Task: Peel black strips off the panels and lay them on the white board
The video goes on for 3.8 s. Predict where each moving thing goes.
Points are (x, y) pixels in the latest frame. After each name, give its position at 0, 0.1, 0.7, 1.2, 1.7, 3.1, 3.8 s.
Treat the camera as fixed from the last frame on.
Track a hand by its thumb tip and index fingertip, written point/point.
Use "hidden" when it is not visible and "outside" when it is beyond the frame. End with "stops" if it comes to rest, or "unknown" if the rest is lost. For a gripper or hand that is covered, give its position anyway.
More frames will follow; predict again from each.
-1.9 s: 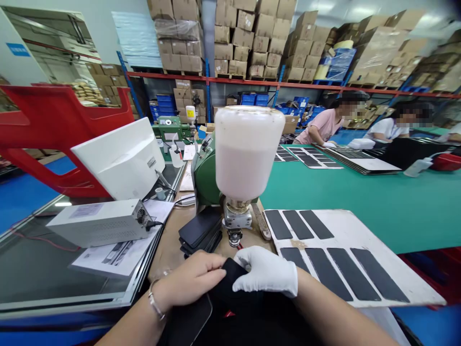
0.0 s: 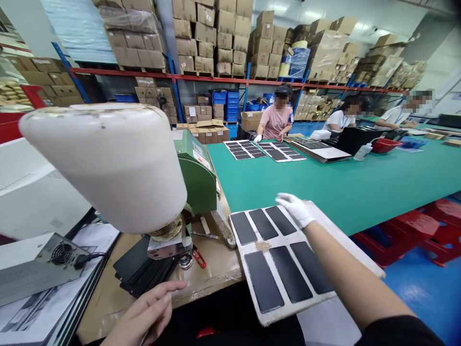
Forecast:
black rectangular panel: (290, 213) (300, 222) stops
black rectangular panel: hidden hidden (194, 288) hidden outside (168, 306) hidden
right hand: (265, 209)/(264, 206) (234, 258)/(230, 250) (235, 262)/(243, 290) (147, 294)/(153, 316) (185, 295)/(179, 295) (224, 276)/(222, 273) (90, 337)/(84, 331)

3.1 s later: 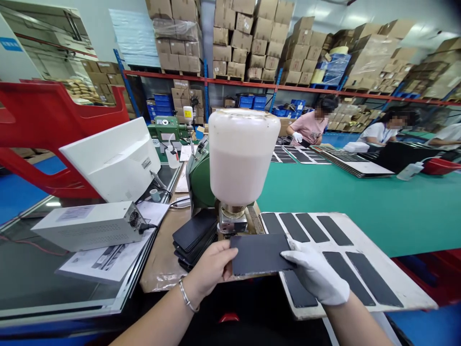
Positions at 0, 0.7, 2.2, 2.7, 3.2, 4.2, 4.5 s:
black rectangular panel: (262, 254) (160, 278) (258, 265) (362, 222) (361, 225) (356, 236) (356, 236)
black rectangular panel: (194, 229) (194, 229) (194, 229) (194, 229) (200, 231) (220, 329) (233, 329)
left hand: (240, 250)/(237, 258) (147, 273)/(156, 268) (183, 251)/(210, 246) (200, 246)/(218, 243) (203, 230)/(195, 228) (212, 296)/(227, 299) (200, 286)/(220, 284)
right hand: (281, 253)/(277, 250) (202, 264)/(194, 261) (253, 265)/(244, 254) (358, 218)/(366, 205) unknown

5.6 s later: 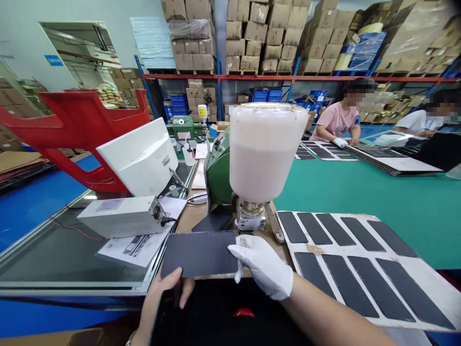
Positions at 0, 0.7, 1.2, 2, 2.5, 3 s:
black rectangular panel: (200, 254) (273, 274) (216, 296) (249, 246) (205, 259) (253, 285)
black rectangular panel: hidden (235, 276) (183, 316) (196, 284) (148, 312) (206, 308)
right hand: (229, 245)/(237, 257) (284, 243)/(267, 240) (218, 267)/(220, 257) (269, 244)/(264, 242) (226, 254)/(217, 243) (259, 284)/(253, 261)

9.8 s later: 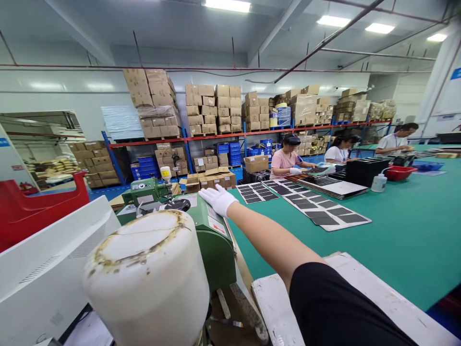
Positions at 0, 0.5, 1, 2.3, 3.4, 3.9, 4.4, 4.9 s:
right hand: (217, 202)/(202, 193) (232, 227)/(224, 201) outside/(258, 334) outside outside outside outside outside

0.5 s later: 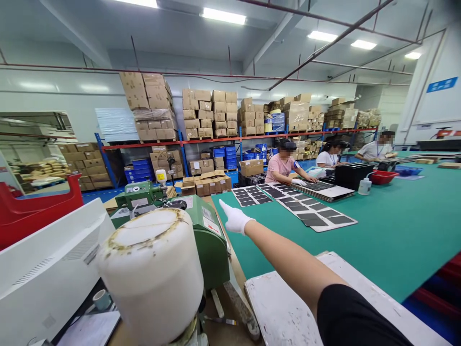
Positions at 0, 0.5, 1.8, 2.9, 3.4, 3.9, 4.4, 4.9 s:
right hand: (226, 227)/(219, 202) outside/(245, 314) outside outside outside outside outside outside

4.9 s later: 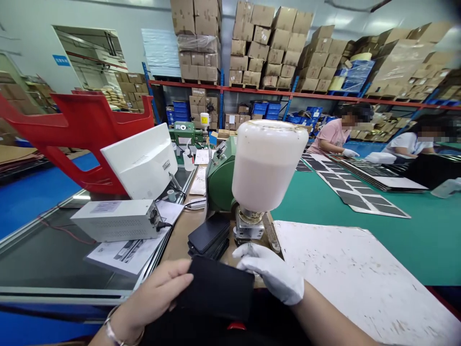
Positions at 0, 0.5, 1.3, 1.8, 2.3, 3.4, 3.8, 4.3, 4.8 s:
black rectangular panel: (216, 287) (274, 284) (264, 272) (280, 249) (292, 232) stops
black rectangular panel: (209, 232) (209, 232) (209, 232) (209, 232) (211, 223) (279, 276) (283, 258) (198, 256) (264, 288)
black rectangular panel: hidden hidden hidden hidden hidden hidden (246, 298) (164, 312) (237, 289)
left hand: (199, 276)/(202, 291) (246, 242)/(257, 260) (194, 243)/(212, 239) (215, 233)/(213, 229) (214, 229)/(205, 227) unknown
right hand: (236, 264)/(232, 259) (271, 266)/(264, 259) (265, 274)/(256, 259) unknown

